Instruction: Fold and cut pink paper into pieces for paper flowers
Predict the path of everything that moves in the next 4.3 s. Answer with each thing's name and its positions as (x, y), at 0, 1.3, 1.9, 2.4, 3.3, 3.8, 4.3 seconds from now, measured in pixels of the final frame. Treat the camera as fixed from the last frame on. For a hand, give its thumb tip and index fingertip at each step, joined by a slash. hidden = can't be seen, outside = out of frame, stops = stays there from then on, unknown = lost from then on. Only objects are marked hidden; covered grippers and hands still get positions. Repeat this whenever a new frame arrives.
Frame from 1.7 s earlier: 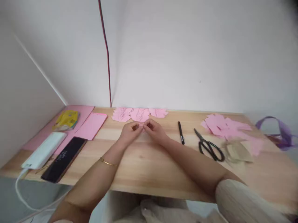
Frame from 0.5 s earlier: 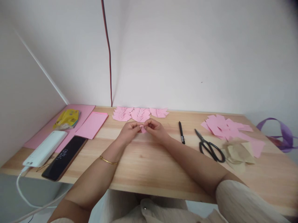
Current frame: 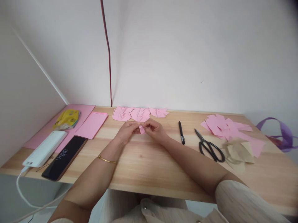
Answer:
right hand: (146, 128)/(144, 128) (144, 127)/(147, 126) (149, 120)/(145, 126) (145, 125)/(147, 128) (149, 120)/(146, 126) (146, 124)/(147, 128) (146, 124)/(148, 128)

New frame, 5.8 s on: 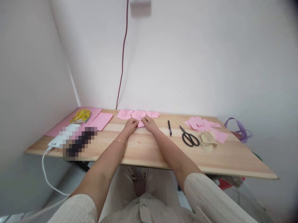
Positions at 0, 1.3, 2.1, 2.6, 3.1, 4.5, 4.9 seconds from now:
left hand: (140, 121)/(139, 124) (142, 116)/(140, 118) (142, 117)/(141, 118) (142, 119)/(142, 119) (141, 117)/(141, 119) (142, 117)/(141, 120) (143, 118)/(143, 121)

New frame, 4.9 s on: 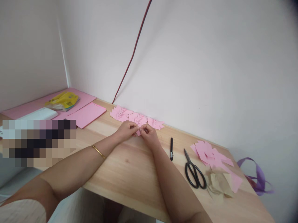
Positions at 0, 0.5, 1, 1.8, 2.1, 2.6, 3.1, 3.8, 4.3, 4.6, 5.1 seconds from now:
right hand: (141, 130)/(141, 131) (141, 130)/(141, 131) (140, 129)/(141, 131) (143, 127)/(143, 130) (145, 125)/(142, 128) (143, 128)/(143, 130) (140, 129)/(140, 132) (140, 129)/(141, 132) (140, 129)/(141, 132) (141, 129)/(141, 132) (143, 127)/(143, 129)

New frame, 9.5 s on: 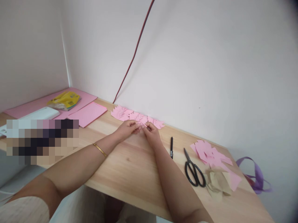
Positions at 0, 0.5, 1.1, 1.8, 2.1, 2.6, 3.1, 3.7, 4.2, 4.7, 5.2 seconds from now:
left hand: (141, 125)/(141, 127) (142, 128)/(140, 133) (141, 124)/(137, 129) (141, 127)/(138, 131) (141, 126)/(139, 129) (139, 126)/(137, 128) (140, 124)/(137, 128) (141, 126)/(140, 127) (141, 127)/(139, 126) (141, 130)/(139, 131) (142, 129)/(140, 126)

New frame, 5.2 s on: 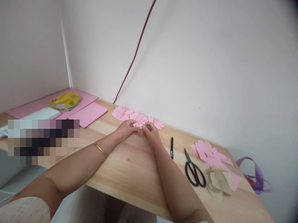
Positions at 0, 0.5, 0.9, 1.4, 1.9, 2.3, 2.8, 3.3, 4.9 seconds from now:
left hand: (142, 129)/(140, 126) (142, 128)/(140, 126) (139, 123)/(136, 124) (141, 125)/(139, 126) (141, 128)/(139, 128) (140, 129)/(136, 128) (141, 130)/(136, 128) (139, 133)/(136, 134) (143, 129)/(138, 129)
right hand: (144, 126)/(144, 126) (143, 128)/(143, 131) (142, 128)/(142, 130) (142, 128)/(143, 131) (144, 126)/(144, 132) (145, 125)/(145, 130) (149, 123)/(148, 125) (143, 127)/(143, 129) (142, 127)/(142, 128)

